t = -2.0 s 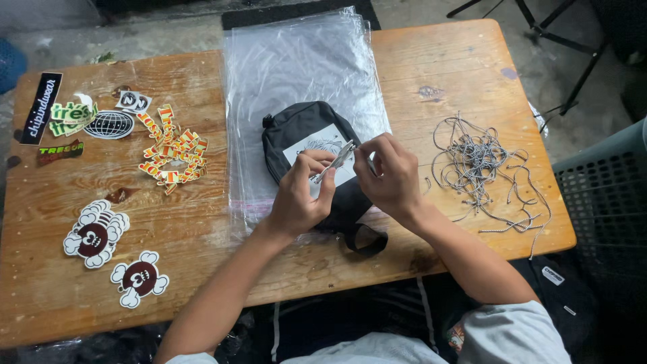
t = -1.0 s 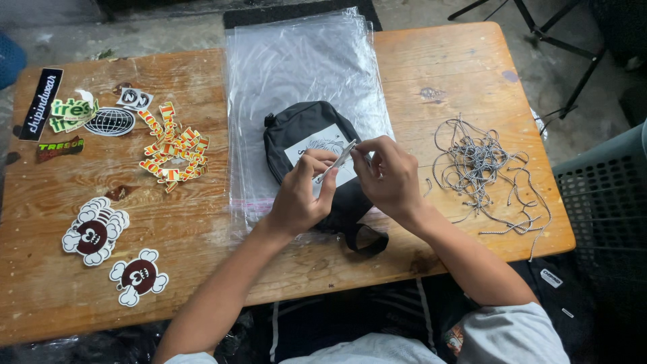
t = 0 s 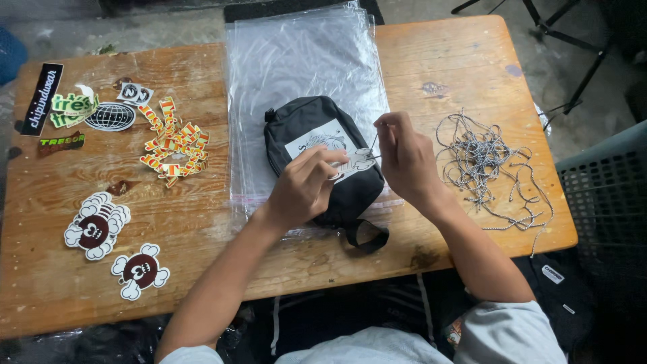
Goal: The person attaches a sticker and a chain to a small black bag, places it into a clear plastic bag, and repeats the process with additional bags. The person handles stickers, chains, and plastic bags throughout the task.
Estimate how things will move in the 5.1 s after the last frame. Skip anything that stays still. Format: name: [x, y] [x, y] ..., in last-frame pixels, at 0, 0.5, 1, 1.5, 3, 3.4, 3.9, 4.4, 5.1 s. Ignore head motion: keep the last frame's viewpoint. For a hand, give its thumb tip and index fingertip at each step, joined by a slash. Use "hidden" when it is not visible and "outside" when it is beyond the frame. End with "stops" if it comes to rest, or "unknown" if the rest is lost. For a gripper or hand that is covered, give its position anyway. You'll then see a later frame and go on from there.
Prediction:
small black pouch with white label: [321, 158] [321, 160] [318, 119] stops
skull and crossbones tag: [353, 164] [363, 166] [357, 140] [359, 168] [352, 181] [352, 200] [356, 191] [357, 168] [366, 174]
thin gray tag string: [374, 144] [377, 161] [375, 132] hidden [339, 176] [333, 193] [350, 175] [362, 155] [359, 170]
left hand: [342, 173]/[333, 179] [302, 141]/[274, 139] [287, 132]/[265, 111] [322, 192]/[343, 177] [324, 178]/[325, 192] [328, 184]/[324, 195] [323, 158]/[319, 167] [328, 160]/[332, 155] [340, 173]/[343, 155]
right hand: [384, 129]/[379, 123] [381, 153]/[378, 151] [389, 127]/[382, 129] [368, 172]/[357, 173] [366, 190]/[366, 187] [361, 188]/[359, 182] [375, 155]/[367, 157] [382, 140]/[378, 136] [393, 115]/[383, 118]

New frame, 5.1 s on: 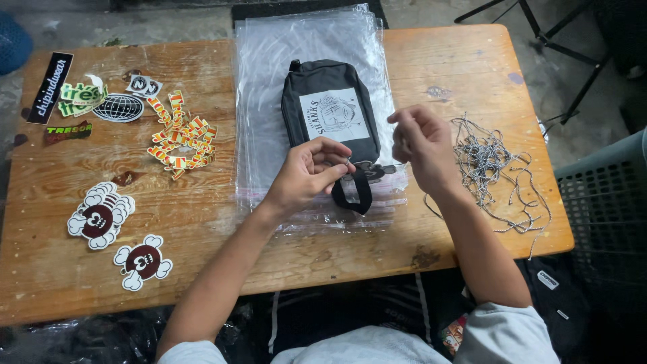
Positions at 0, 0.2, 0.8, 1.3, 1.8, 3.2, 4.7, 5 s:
skull and crossbones tag: [373, 171] [366, 173] [367, 182] [360, 183] [361, 181] [361, 193] stops
thin gray tag string: [366, 167] [365, 159] [354, 163] [345, 153] [342, 152] [347, 162] [349, 161] [353, 161]
left hand: [347, 169]/[351, 152] [350, 170]/[351, 153] [346, 159]/[348, 150] [345, 159]/[336, 146] [344, 158]/[331, 146] [341, 162]/[347, 161] [346, 162]/[352, 161] [348, 164]/[354, 163]
right hand: [401, 114]/[392, 117] [385, 126]/[377, 131] [360, 144]/[353, 142] [354, 153]/[345, 147] [351, 158]/[341, 146] [354, 159]/[350, 162] [350, 165]/[349, 160] [357, 164]/[356, 162]

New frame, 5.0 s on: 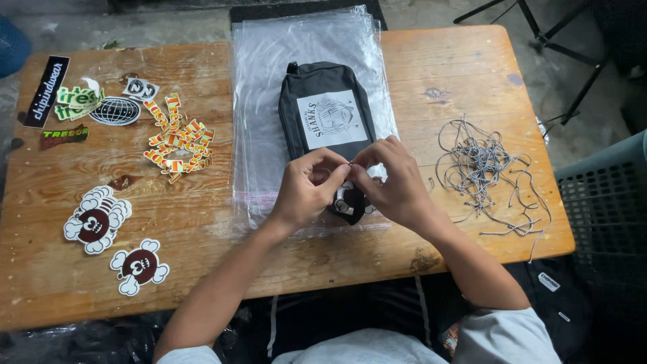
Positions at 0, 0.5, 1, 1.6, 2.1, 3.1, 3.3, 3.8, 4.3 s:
skull and crossbones tag: [357, 195] [349, 198] [349, 195] [355, 193] [357, 191] [364, 190] [373, 180] [363, 170] [337, 126]
thin gray tag string: [351, 164] [346, 168] [344, 168] [349, 169] [356, 165] [342, 170] [338, 156] [328, 175] [331, 161]
left hand: [346, 167]/[352, 166] [345, 169]/[345, 171] [338, 166]/[343, 171] [347, 167]/[349, 171] [349, 166]/[353, 169] [328, 163]/[326, 167] [321, 179]/[315, 181] [309, 185]/[301, 193] [296, 136]/[278, 134]
right hand: [355, 167]/[354, 165] [354, 167]/[351, 171] [350, 163]/[346, 163] [355, 163]/[353, 164] [367, 163]/[363, 163] [363, 180]/[363, 169] [366, 172]/[363, 145] [335, 159]/[325, 160] [353, 105]/[380, 106]

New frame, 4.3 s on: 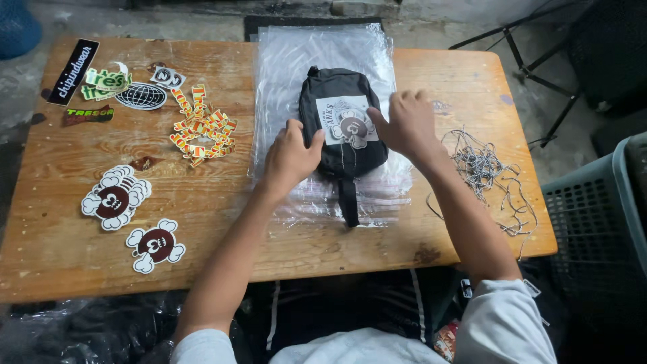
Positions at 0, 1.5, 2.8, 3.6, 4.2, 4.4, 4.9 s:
small black pouch with white label: [343, 123] [414, 214] [427, 254] [385, 170] [363, 131] [361, 110] [357, 109]
skull and crossbones tag: [353, 127] [424, 216] [441, 249] [391, 171] [350, 127] [349, 102] [339, 100]
thin gray tag string: [348, 158] [444, 253] [483, 291] [393, 208] [365, 153] [361, 129] hidden
clear plastic bag: [329, 123] [328, 125] [333, 123] [338, 126] [346, 130] [344, 125] [340, 127]
left hand: [319, 131]/[299, 130] [310, 170]/[307, 169] [337, 173]/[332, 174] [379, 188]/[370, 191] [367, 177]/[368, 186] [355, 180]/[367, 188] [357, 176]/[357, 176]
right hand: [369, 109]/[393, 112] [454, 235]/[458, 227] [479, 267]/[481, 259] [415, 192]/[414, 178] [384, 161]/[385, 153] [392, 136]/[381, 133] [377, 121]/[378, 118]

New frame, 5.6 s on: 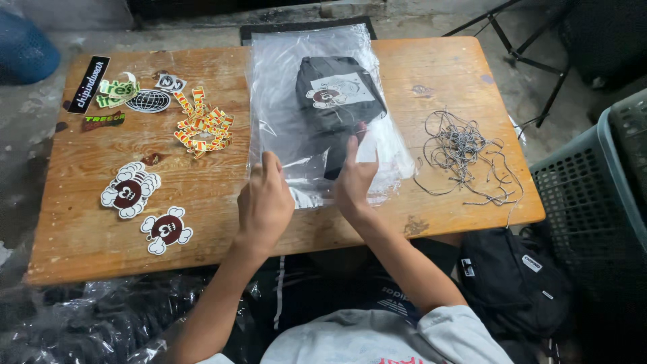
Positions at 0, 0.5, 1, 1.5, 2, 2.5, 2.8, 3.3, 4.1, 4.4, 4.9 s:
clear plastic bag: [323, 116] [320, 121] [313, 119] [280, 116] [287, 114] [315, 114] [323, 112] [322, 112] [324, 115] [322, 115] [318, 112]
orange and yellow lettered sticker: hidden hidden hidden hidden [230, 109] [370, 154] [345, 170] [333, 98] [343, 95] stops
left hand: [278, 175]/[278, 172] [301, 205]/[272, 178] [330, 172]/[318, 135] [262, 222]/[270, 210] [278, 201]/[280, 191] [316, 191]/[317, 182] [323, 150]/[324, 147] [324, 144]/[331, 149] [291, 208]/[283, 182] [264, 205]/[283, 187] [271, 180]/[270, 177]
right hand: [346, 137]/[367, 129] [403, 181]/[430, 175] [328, 156]/[338, 116] [215, 157]/[207, 144] [218, 104]/[206, 99] [388, 181]/[383, 171] [358, 199]/[346, 187] [316, 118]/[326, 111] [398, 203]/[400, 188] [396, 179]/[392, 167] [401, 176]/[387, 159]

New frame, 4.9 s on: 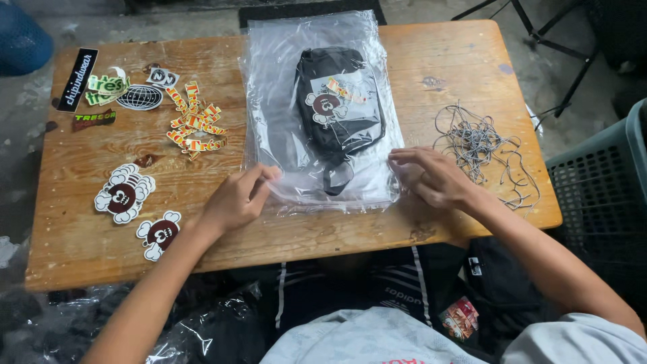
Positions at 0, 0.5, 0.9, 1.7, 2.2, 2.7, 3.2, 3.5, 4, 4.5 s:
small black pouch with white label: [340, 101] [340, 101] [340, 101] [340, 101] [340, 101] [340, 101] [348, 108] [346, 87] [255, 283] outside
clear plastic bag: [320, 111] [322, 113] [322, 110] [320, 97] [321, 96] [324, 99] [328, 101] [333, 87] [238, 303] outside
orange and yellow lettered sticker: [345, 91] [345, 91] [345, 91] [345, 91] [345, 91] [345, 91] [358, 100] [364, 84] hidden hidden
left hand: [270, 186]/[270, 182] [268, 199]/[273, 181] [270, 214]/[283, 183] [262, 146]/[271, 157] [261, 146]/[270, 166] [268, 148]/[278, 133] [311, 165]/[335, 128] [314, 128]/[309, 84] [181, 336]/[126, 333] outside
right hand: [410, 180]/[395, 162] [401, 177]/[393, 172] [405, 138]/[404, 145] [395, 147]/[395, 138] [398, 133]/[395, 136] [392, 126]/[395, 134] [367, 153]/[369, 122] [372, 119]/[358, 93] [293, 241]/[277, 218] [199, 351]/[185, 334]

